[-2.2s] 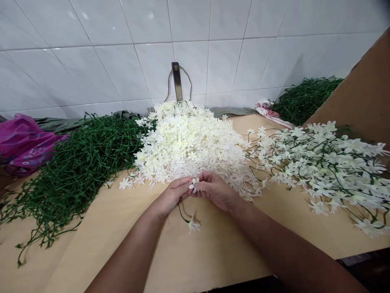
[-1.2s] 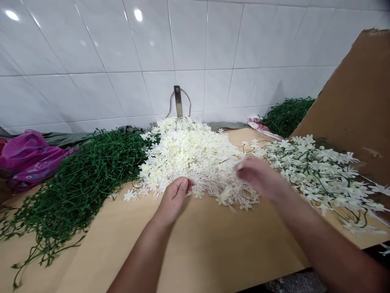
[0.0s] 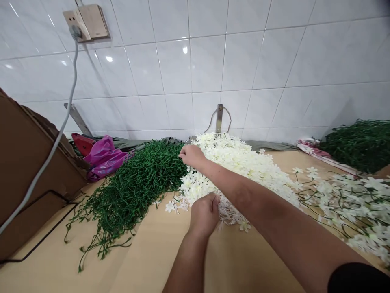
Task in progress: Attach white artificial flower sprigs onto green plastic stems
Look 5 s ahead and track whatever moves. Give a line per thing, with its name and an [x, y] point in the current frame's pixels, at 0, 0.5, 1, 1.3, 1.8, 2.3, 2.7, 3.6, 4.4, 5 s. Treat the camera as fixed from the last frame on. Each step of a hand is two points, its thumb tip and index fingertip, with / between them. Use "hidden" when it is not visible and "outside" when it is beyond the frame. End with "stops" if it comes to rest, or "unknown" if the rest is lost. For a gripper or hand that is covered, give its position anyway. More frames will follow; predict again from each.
green forked plastic stem: hidden [198, 143] [224, 188] [213, 190] [207, 191] [204, 188] [227, 202] [256, 217] [255, 278] [245, 268]
left hand: [215, 199]/[219, 207] [209, 191]/[212, 197] [230, 203]/[223, 184] [230, 202]/[230, 201] [226, 201]/[223, 200] [206, 197]/[214, 206] [228, 206]/[235, 219] [261, 225]/[268, 223] [260, 245]/[258, 259] [253, 260]/[253, 263]
right hand: [180, 156]/[181, 158] [201, 141]/[198, 138] [230, 177]/[227, 176] [235, 199]/[231, 193] outside [236, 156]/[240, 159] [236, 211]/[234, 205] [262, 244]/[267, 255] outside [245, 214]/[243, 207]

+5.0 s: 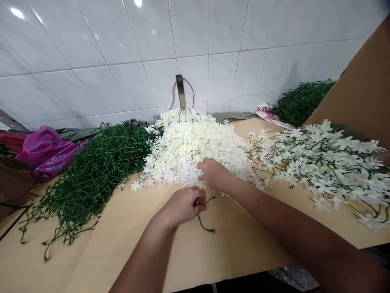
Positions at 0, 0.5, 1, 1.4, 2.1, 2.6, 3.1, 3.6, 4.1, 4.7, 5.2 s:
green forked plastic stem: [199, 215] [187, 205] stops
white artificial flower: hidden hidden [170, 158] [182, 159] [193, 166] [194, 167] [193, 167] [194, 167] [193, 166] [196, 166] [197, 166]
left hand: [203, 207]/[202, 210] [180, 169]/[180, 166] [176, 156]/[176, 157] [183, 158]/[181, 156] [194, 163]/[189, 164] [195, 165]/[190, 165] [194, 163]/[190, 165] [195, 163]/[190, 165] [193, 162]/[190, 161] [199, 168]/[195, 164] [199, 166]/[194, 165]
right hand: [201, 177]/[200, 172] [203, 164]/[202, 165] [208, 155]/[210, 156] [204, 159]/[202, 161] [197, 168]/[195, 169] [195, 168]/[195, 169] [195, 169]/[196, 172] [195, 170]/[197, 173] [196, 166]/[197, 170] [196, 167]/[198, 171] [196, 164]/[200, 170]

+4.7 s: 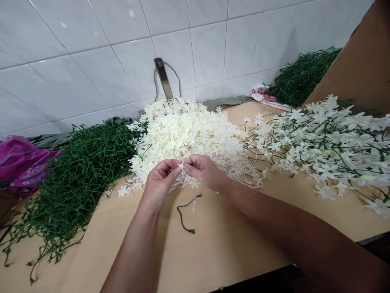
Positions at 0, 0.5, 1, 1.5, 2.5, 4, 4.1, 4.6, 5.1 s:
green forked plastic stem: [178, 208] [178, 208] [178, 208] [178, 208] [178, 208] [182, 202] [181, 201] [192, 186] [182, 187]
white artificial flower: [182, 166] [183, 166] [179, 164] [181, 164] [183, 166] [200, 182] [198, 180] [201, 173] [197, 173]
left hand: [184, 169]/[181, 164] [184, 167]/[180, 165] [177, 163]/[176, 167] [180, 164]/[177, 163] [182, 167]/[179, 165] [187, 192]/[189, 193] [185, 190]/[188, 193] [187, 188]/[192, 191] [194, 176]/[194, 183]
right hand: [182, 168]/[185, 171] [180, 164]/[187, 170] [178, 167]/[181, 162] [184, 162]/[187, 163] [183, 164]/[188, 167] [201, 184]/[203, 183] [199, 182]/[202, 180] [198, 174]/[202, 172] [197, 171]/[200, 173]

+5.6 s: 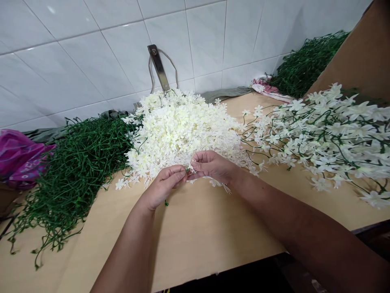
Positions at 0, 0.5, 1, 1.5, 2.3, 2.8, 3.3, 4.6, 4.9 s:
green forked plastic stem: [173, 183] [173, 184] [173, 186] [173, 191] [170, 192] [172, 196] [174, 200] [165, 200] [165, 200]
white artificial flower: [191, 168] [190, 171] [185, 167] [185, 170] [188, 164] [190, 167] [192, 177] [191, 195] [191, 195]
left hand: [186, 172]/[183, 184] [187, 173]/[183, 184] [188, 166]/[180, 176] [189, 165]/[182, 178] [188, 164]/[187, 177] [190, 169]/[186, 180] [196, 176]/[187, 187] [174, 157]/[176, 155] [166, 150]/[165, 149]
right hand: [191, 165]/[195, 168] [187, 172]/[194, 170] [185, 169]/[192, 168] [184, 170]/[191, 169] [190, 161]/[193, 165] [191, 167]/[193, 166] [190, 177]/[194, 173] [196, 155]/[194, 154] [198, 154]/[195, 155]

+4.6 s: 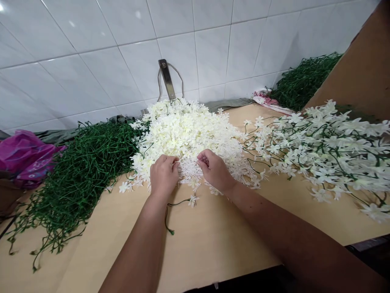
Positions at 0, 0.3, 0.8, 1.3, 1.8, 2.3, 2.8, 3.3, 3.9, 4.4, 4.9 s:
green forked plastic stem: [168, 205] [168, 205] [168, 205] [168, 205] [168, 205] [169, 203] [166, 201] [176, 192] [161, 190] [169, 207] [171, 212]
white artificial flower: [193, 200] [193, 200] [193, 200] [193, 200] [193, 200] [193, 200] [179, 183] [179, 189] [178, 198] [179, 223] [181, 226]
white artificial flower: hidden [159, 164] [189, 165] [189, 166] [189, 169] [199, 163] [197, 165] [196, 166] [193, 174] [189, 176] [189, 179]
left hand: [179, 162]/[180, 160] [172, 155]/[170, 154] [188, 166]/[187, 164] [191, 168]/[188, 165] [191, 167]/[184, 168] [172, 231]/[180, 220] [171, 222]/[172, 224] [188, 174]/[186, 171] [162, 165]/[159, 169] [182, 178]/[177, 186] [188, 180]/[182, 187]
right hand: [200, 161]/[198, 160] [202, 161]/[199, 161] [193, 164]/[194, 164] [196, 165]/[196, 168] [192, 169]/[196, 171] [199, 162]/[203, 161] [197, 164]/[197, 161] [197, 165]/[195, 162] [192, 172]/[193, 172] [189, 172]/[192, 172] [187, 177]/[190, 177]

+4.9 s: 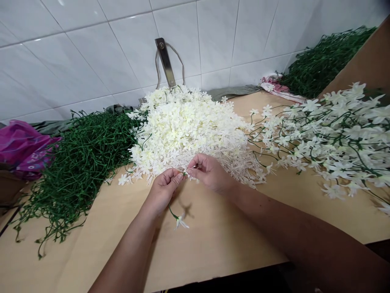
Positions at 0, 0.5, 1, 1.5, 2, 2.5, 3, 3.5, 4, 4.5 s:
green forked plastic stem: [170, 207] [171, 204] [169, 204] [168, 205] [167, 207] [166, 208] [165, 208] [166, 209] stops
white artificial flower: [180, 221] [185, 215] [181, 216] [179, 221] [178, 221] [176, 225] [175, 224] [176, 222] [173, 224] [174, 224]
left hand: [188, 174]/[181, 181] [189, 177]/[180, 184] [188, 174]/[181, 182] [187, 174]/[183, 185] [186, 176]/[179, 187] [187, 177]/[181, 187] [185, 174]/[180, 185] [183, 174]/[180, 186] stops
right hand: [186, 171]/[190, 170] [185, 176]/[189, 177] [183, 176]/[188, 176] [186, 173]/[189, 173] [184, 176]/[187, 177] [182, 177]/[187, 177] [181, 177]/[185, 176] [185, 175]/[186, 174] [186, 175]/[185, 177] [184, 177]/[186, 178]

